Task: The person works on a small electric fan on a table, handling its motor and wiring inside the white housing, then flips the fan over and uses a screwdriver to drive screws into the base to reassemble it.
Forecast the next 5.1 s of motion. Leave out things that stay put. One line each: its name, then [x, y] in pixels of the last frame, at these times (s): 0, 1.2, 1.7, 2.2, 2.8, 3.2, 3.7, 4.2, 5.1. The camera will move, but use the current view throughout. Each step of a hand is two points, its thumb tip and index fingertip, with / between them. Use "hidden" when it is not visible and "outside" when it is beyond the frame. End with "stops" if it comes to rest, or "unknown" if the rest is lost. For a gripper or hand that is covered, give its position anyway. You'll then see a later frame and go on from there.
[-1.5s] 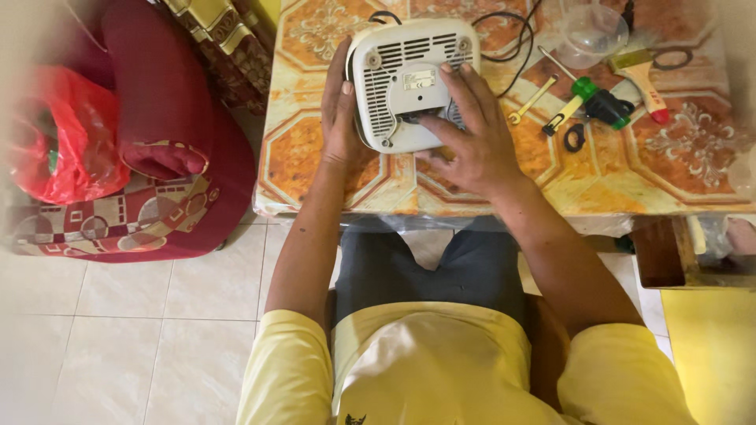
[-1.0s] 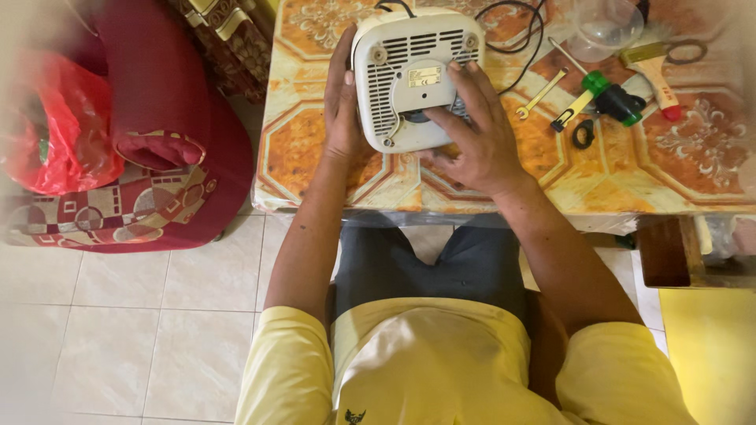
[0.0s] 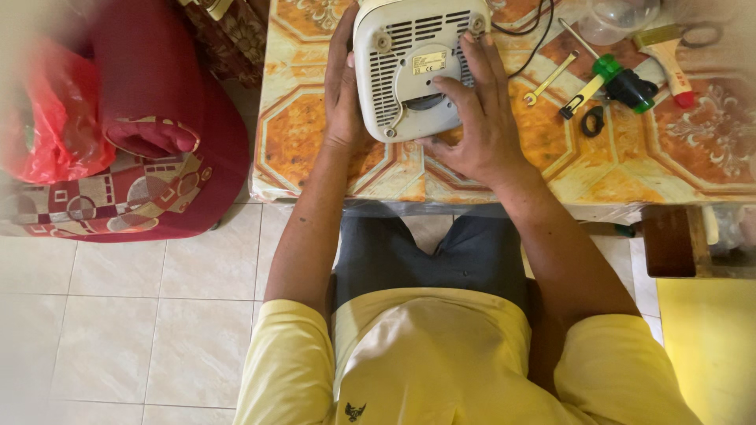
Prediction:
white appliance housing with motor and cord: [419, 59] [407, 57] [409, 47] [416, 23] [420, 25] [418, 19] [405, 41] [396, 53] [414, 63]
white vented base cover: [422, 71] [409, 73] [412, 70] [423, 76] [428, 96] [422, 72] [432, 80] [467, 64] [511, 142]
left hand: [353, 59]/[354, 10] [343, 58]/[341, 18] [374, 87]/[348, 11] [384, 89]/[360, 29] [386, 103]/[365, 54] [373, 62]/[359, 5] [351, 68]/[346, 7] [373, 67]/[347, 6] [372, 60]/[349, 10]
right hand: [421, 137]/[438, 83] [438, 99]/[476, 42] [433, 95]/[484, 35] [437, 104]/[496, 43] [456, 118]/[491, 67] [466, 80]/[488, 60] [499, 69]/[486, 56] [530, 71]/[511, 42] [572, 136]/[560, 83]

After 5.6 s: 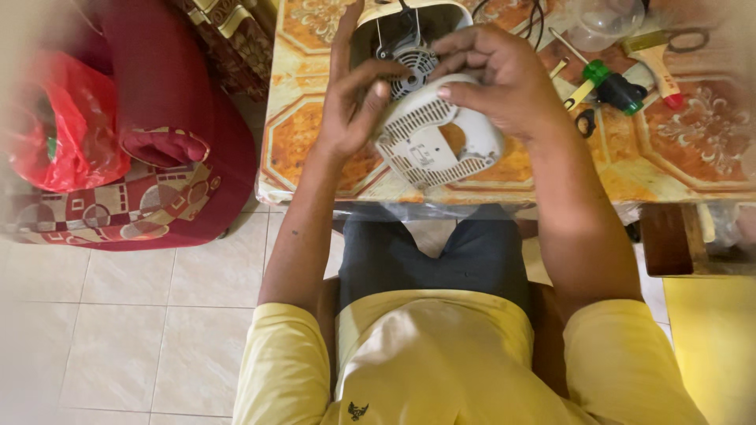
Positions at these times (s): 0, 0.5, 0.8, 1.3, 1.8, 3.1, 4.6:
white appliance housing with motor and cord: [411, 50] [401, 45] [400, 46] [395, 55] [412, 48] [409, 41] [433, 54]
white vented base cover: [439, 133] [420, 107] [423, 106] [436, 85] [419, 69] [411, 69] [434, 70]
left hand: [391, 89]/[402, 74] [391, 84]/[383, 88] [382, 80]/[379, 86] [348, 80]/[337, 23] [385, 69]/[355, 14] [364, 68]/[359, 23] [395, 39]/[380, 9]
right hand: [443, 94]/[439, 51] [469, 96]/[493, 61] [464, 136]/[467, 125] [493, 65]/[494, 30] [467, 40]/[474, 3] [465, 41]/[462, 7] [498, 27]/[493, 16]

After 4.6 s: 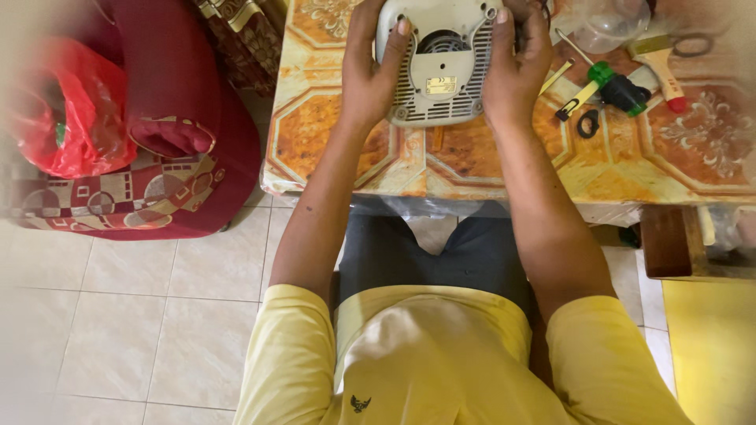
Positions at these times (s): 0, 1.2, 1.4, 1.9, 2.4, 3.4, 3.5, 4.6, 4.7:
white appliance housing with motor and cord: [439, 41] [437, 23] [433, 18] [434, 28] [437, 43] [448, 85] [450, 77] [462, 28] [469, 36]
white vented base cover: [439, 57] [437, 84] [434, 74] [433, 52] [437, 50] [450, 30] [454, 24] outside [470, 13]
left hand: [403, 25]/outside [407, 71]/[391, 31] [400, 61]/[383, 19] [396, 32]/outside [387, 31]/outside [394, 5]/outside [398, 26]/outside [452, 83]/[451, 34] [459, 98]/[456, 37]
right hand: [503, 15]/[499, 5] [488, 71]/[501, 34] [485, 60]/[499, 21] [481, 47]/[493, 4] [496, 34]/[496, 3] [517, 30]/outside [489, 75]/[506, 9] [471, 78]/[511, 15] [494, 89]/[529, 20]

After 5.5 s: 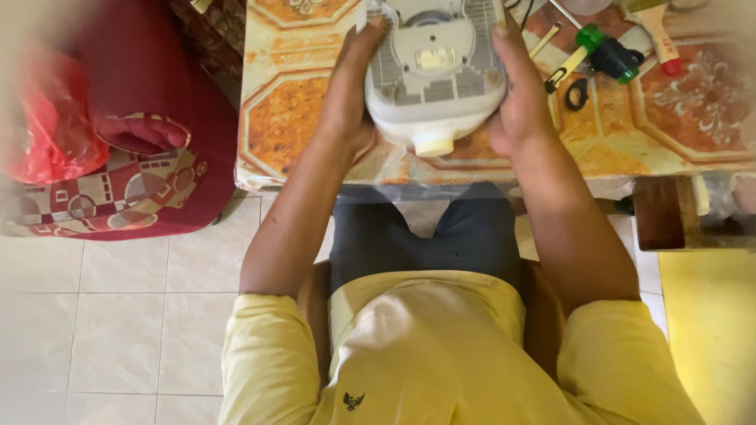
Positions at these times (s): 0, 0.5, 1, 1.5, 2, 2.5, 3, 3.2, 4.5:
white appliance housing with motor and cord: [435, 77] [419, 49] [370, 72] [362, 59] [373, 54] [405, 54] [408, 42] [409, 24] [385, 20]
white vented base cover: [435, 50] [418, 41] [371, 81] [367, 80] [376, 76] [407, 66] [416, 55] [419, 29] [392, 25]
clear round plastic container: [587, 4] [587, 4] [587, 4] [587, 4] [587, 4] [587, 4] [587, 4] [587, 4] [497, 73]
left hand: [369, 19]/[397, 17] outside [309, 86]/[294, 16] [321, 88]/[300, 18] [339, 81]/[306, 15] [373, 63]/[343, 6] [388, 35]/outside [379, 9]/outside outside
right hand: [504, 32]/[481, 2] outside [446, 71]/outside [424, 61]/[422, 3] [430, 56]/[437, 8] [460, 52]/[454, 27] [472, 46]/[461, 37] [463, 28]/[459, 20] [514, 102]/[514, 91]

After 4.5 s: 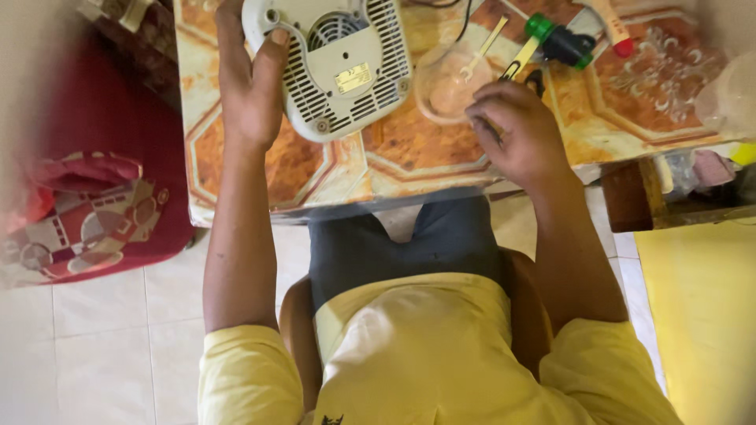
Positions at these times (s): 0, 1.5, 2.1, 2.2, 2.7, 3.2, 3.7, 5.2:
white appliance housing with motor and cord: [325, 53] [314, 75] [316, 73] [312, 72] [301, 68] [299, 68] [302, 75] [305, 82]
white vented base cover: [333, 57] [330, 104] [331, 99] [327, 99] [317, 95] [315, 93] [319, 100] [321, 108]
clear round plastic container: [455, 84] [436, 127] stops
small metal screw: hidden hidden [360, 84] [348, 82] [333, 76] [328, 72] [328, 73] hidden
left hand: [280, 37]/outside [289, 112]/[240, 43] [294, 107]/[241, 47] [293, 105]/[239, 46] [284, 104]/[226, 43] [284, 101]/[222, 36] [289, 106]/[226, 46] [290, 112]/[227, 45]
right hand: [475, 123]/[473, 112] [429, 128]/[433, 119] [367, 89]/[369, 78] [357, 87]/[356, 77] [347, 81]/[343, 78] [341, 76]/[340, 75] [347, 97]/[327, 75] [366, 128]/[343, 86]

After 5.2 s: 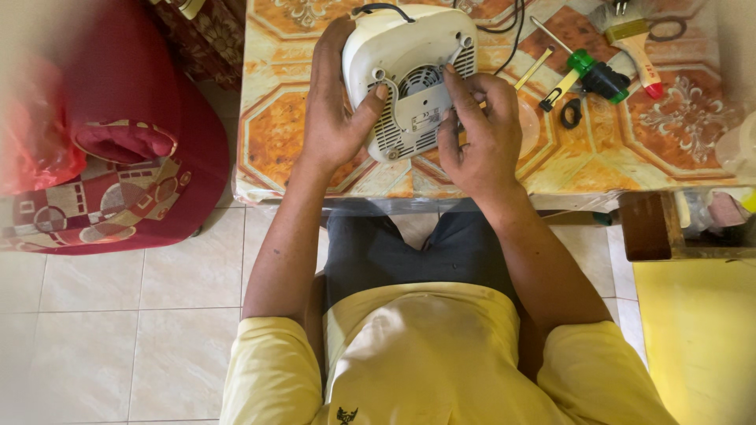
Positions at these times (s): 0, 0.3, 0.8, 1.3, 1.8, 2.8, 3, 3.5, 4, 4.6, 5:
green and black screwdriver: [592, 72] [592, 72] [592, 72] [594, 74] [656, 51] [573, 115] [571, 115] [566, 114] stops
right hand: [450, 114]/[448, 69] [450, 115]/[454, 65] [584, 69]/[593, 43] [601, 96]/[622, 67] [662, 76]/[695, 62] [588, 151]/[648, 121] [586, 151]/[647, 122] [583, 149]/[639, 120] [579, 147]/[638, 119] [580, 143]/[640, 119] [571, 141]/[636, 123]

